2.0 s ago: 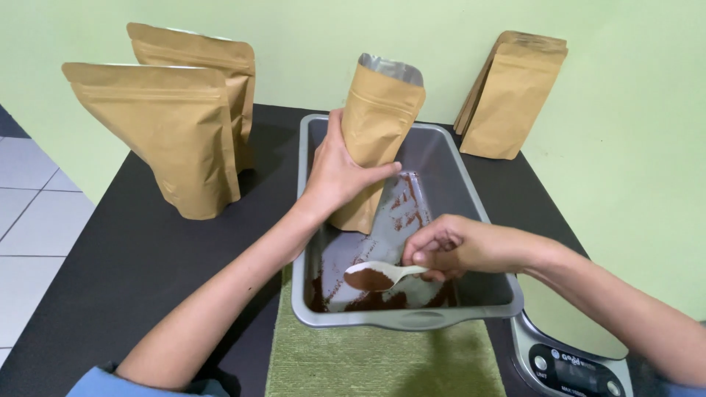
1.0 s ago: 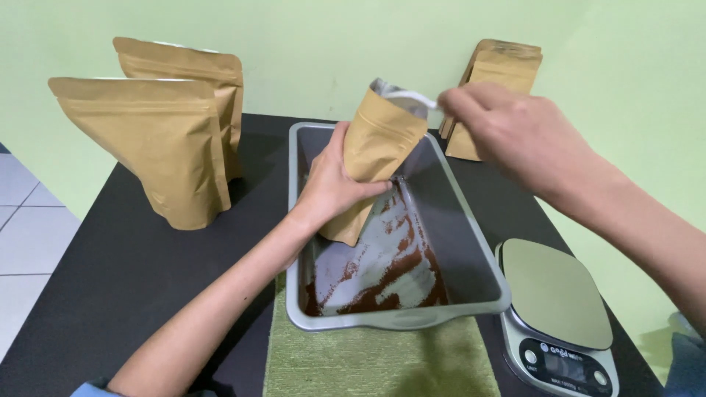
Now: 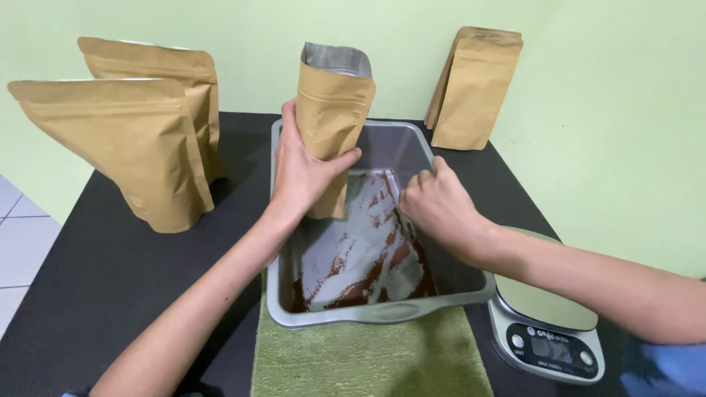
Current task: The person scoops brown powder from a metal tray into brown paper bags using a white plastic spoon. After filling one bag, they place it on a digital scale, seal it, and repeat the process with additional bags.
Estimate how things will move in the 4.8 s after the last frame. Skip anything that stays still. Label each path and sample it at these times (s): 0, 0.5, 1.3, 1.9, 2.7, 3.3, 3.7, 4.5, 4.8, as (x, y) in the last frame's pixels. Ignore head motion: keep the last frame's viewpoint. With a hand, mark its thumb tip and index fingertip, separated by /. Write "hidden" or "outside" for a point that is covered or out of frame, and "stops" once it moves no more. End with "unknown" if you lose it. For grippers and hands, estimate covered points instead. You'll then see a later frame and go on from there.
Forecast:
brown paper pouch with foil lining: (332, 126) (333, 128) (333, 124) (336, 129) (362, 161) (331, 122) (333, 120) (299, 100) (296, 101)
white plastic spoon: (412, 228) (422, 244) (339, 287) (362, 259) (415, 93) (400, 164) (387, 183) (347, 212) (361, 180)
left hand: (361, 154)/(309, 95) (361, 156)/(309, 99) (359, 152)/(306, 95) (360, 157)/(310, 100) (378, 192)/(355, 133) (363, 147)/(308, 90) (361, 147)/(307, 88) (340, 123)/(262, 71) (340, 126)/(260, 74)
right hand: (422, 194)/(419, 198) (430, 226)/(427, 226) (348, 278)/(346, 279) (366, 245)/(360, 256) (445, 82)/(440, 87) (426, 170)/(416, 164) (409, 181)/(405, 183) (357, 212)/(360, 215) (384, 193)/(373, 182)

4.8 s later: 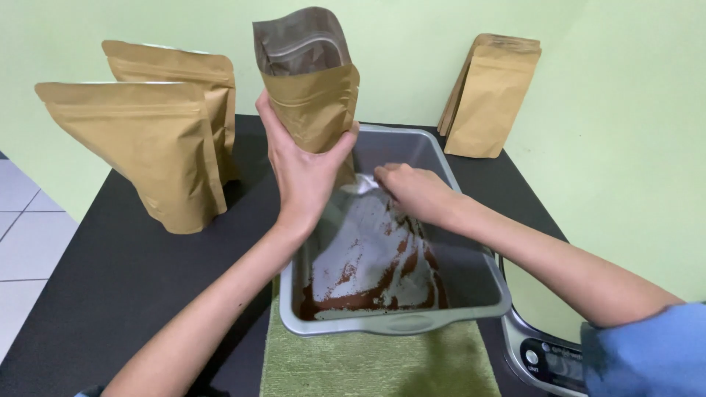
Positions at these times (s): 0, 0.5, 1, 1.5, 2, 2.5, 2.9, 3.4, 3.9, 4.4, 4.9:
brown paper pouch with foil lining: (312, 104) (309, 105) (309, 102) (310, 104) (313, 104) (312, 105) (313, 103) (317, 105) (321, 105) (334, 109) (350, 127)
white plastic spoon: (372, 183) (343, 240) (376, 212) (405, 187) (423, 223) (397, 172) (437, 241) (446, 281) (379, 287) (350, 290) (391, 250)
left hand: (355, 130)/(277, 76) (351, 125)/(269, 73) (353, 130)/(277, 76) (354, 126)/(273, 83) (355, 128)/(280, 85) (351, 136)/(284, 81) (354, 132)/(285, 78) (359, 133)/(287, 77) (359, 134)/(289, 78) (367, 138)/(305, 93) (376, 156)/(327, 109)
right hand: (396, 197)/(384, 186) (352, 239)/(364, 245) (414, 180)/(418, 187) (430, 175)/(433, 183) (444, 208)/(451, 222) (415, 167)/(412, 172) (455, 224)/(461, 237) (440, 253)/(441, 256) (384, 265)/(385, 274) (357, 276)/(361, 287) (401, 242)/(399, 250)

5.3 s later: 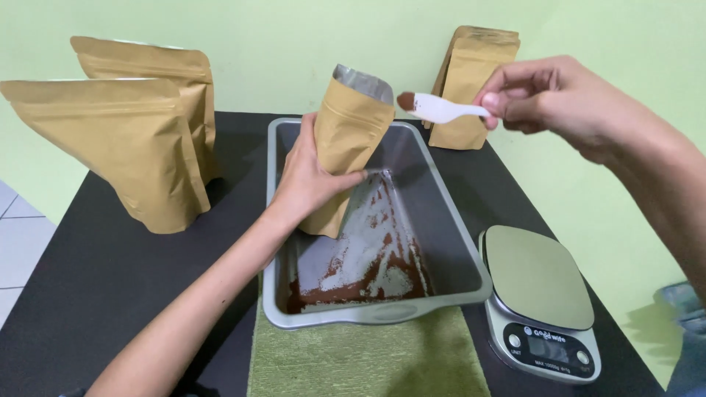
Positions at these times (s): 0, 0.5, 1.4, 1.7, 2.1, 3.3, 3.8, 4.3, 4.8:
brown paper pouch with foil lining: (346, 146) (347, 145) (336, 127) (335, 127) (337, 126) (339, 128) (338, 134) (346, 142) (321, 113)
white plastic spoon: (459, 109) (434, 48) (413, 230) (420, 249) (427, 270) (345, 274) (441, 146) (424, 48) (375, 168)
left hand: (366, 174)/(330, 119) (368, 171)/(330, 117) (360, 158)/(311, 97) (361, 159)/(313, 98) (360, 158)/(312, 98) (361, 159)/(312, 98) (360, 160)/(318, 109) (367, 171)/(329, 116) (354, 143)/(294, 82)
right hand: (483, 111)/(483, 116) (491, 27)/(466, 55) (418, 207)/(428, 225) (412, 192)/(417, 203) (423, 239)/(426, 242) (356, 261)/(347, 267) (465, 149)/(453, 151) (449, 33)/(443, 47) (397, 179)/(390, 171)

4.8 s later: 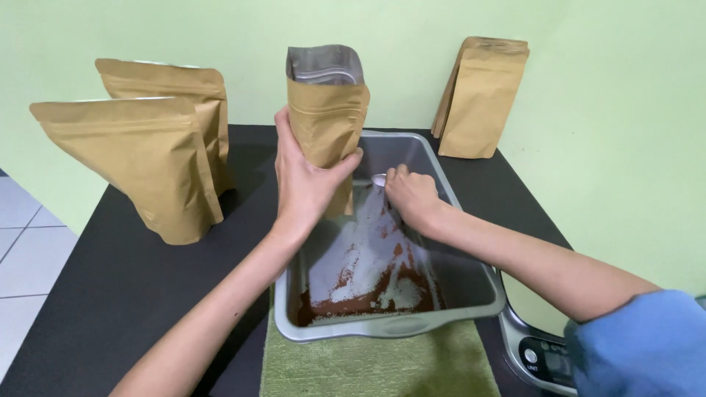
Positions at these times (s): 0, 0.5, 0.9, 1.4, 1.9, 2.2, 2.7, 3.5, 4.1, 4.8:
brown paper pouch with foil lining: (328, 129) (330, 128) (330, 127) (334, 129) (335, 127) (335, 129) (335, 131) (336, 131) (353, 153) (347, 138)
white plastic spoon: (383, 180) (379, 225) (385, 264) (402, 272) (391, 279) (422, 267) (355, 263) (350, 304) (434, 175) (429, 137)
left hand: (361, 158)/(301, 100) (361, 157)/(301, 100) (362, 159)/(301, 100) (365, 159)/(304, 100) (362, 159)/(304, 100) (364, 160)/(304, 100) (364, 160)/(307, 102) (366, 162)/(308, 104) (374, 182)/(337, 129) (367, 170)/(321, 110)
right hand: (405, 190)/(398, 183) (406, 240)/(405, 236) (422, 274)/(415, 265) (435, 268)/(427, 245) (432, 292)/(422, 287) (452, 274)/(455, 272) (392, 259)/(359, 254) (360, 295)/(357, 305) (482, 186)/(459, 195) (458, 161)/(449, 144)

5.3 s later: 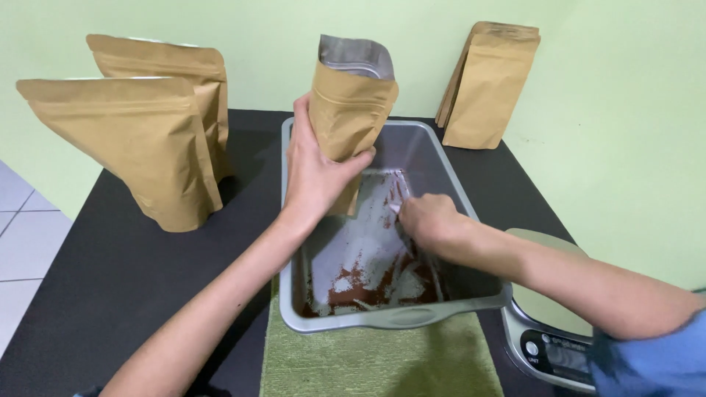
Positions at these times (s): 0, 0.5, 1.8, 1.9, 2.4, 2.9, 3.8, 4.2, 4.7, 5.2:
brown paper pouch with foil lining: (350, 119) (349, 120) (333, 102) (336, 104) (353, 124) (372, 149) (373, 119) (475, 168) (543, 295) (483, 346)
white plastic spoon: (396, 207) (395, 166) (350, 295) (353, 298) (372, 272) (471, 83) (482, 292) hidden hidden hidden
left hand: (370, 152)/(321, 87) (371, 153)/(321, 88) (363, 132)/(299, 81) (362, 141)/(300, 76) (373, 160)/(326, 94) (387, 181)/(353, 116) (424, 148)/(353, 88) (542, 254)/(435, 134) (483, 350)/(490, 235) (418, 367)/(419, 361)
right hand: (421, 220)/(418, 225) (406, 188)/(410, 186) (365, 285)/(364, 298) (356, 289)/(359, 302) (385, 264)/(370, 270) (493, 87)/(482, 92) (493, 285)/(468, 287) (495, 251)/(497, 206) (613, 322)/(606, 309) (520, 368)/(514, 359)

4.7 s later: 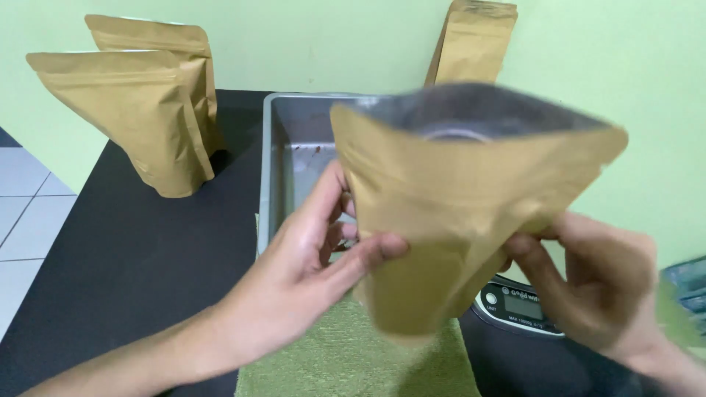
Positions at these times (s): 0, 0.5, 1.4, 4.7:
brown paper pouch with foil lining: (447, 215) (427, 282) (488, 274) hidden
left hand: (384, 245)/(393, 160) (362, 289)/(366, 287) (422, 281)/(424, 283) (392, 363)/(402, 270)
right hand: (514, 243)/(509, 234) (466, 305)/(461, 298) (531, 301)/(515, 306) unknown

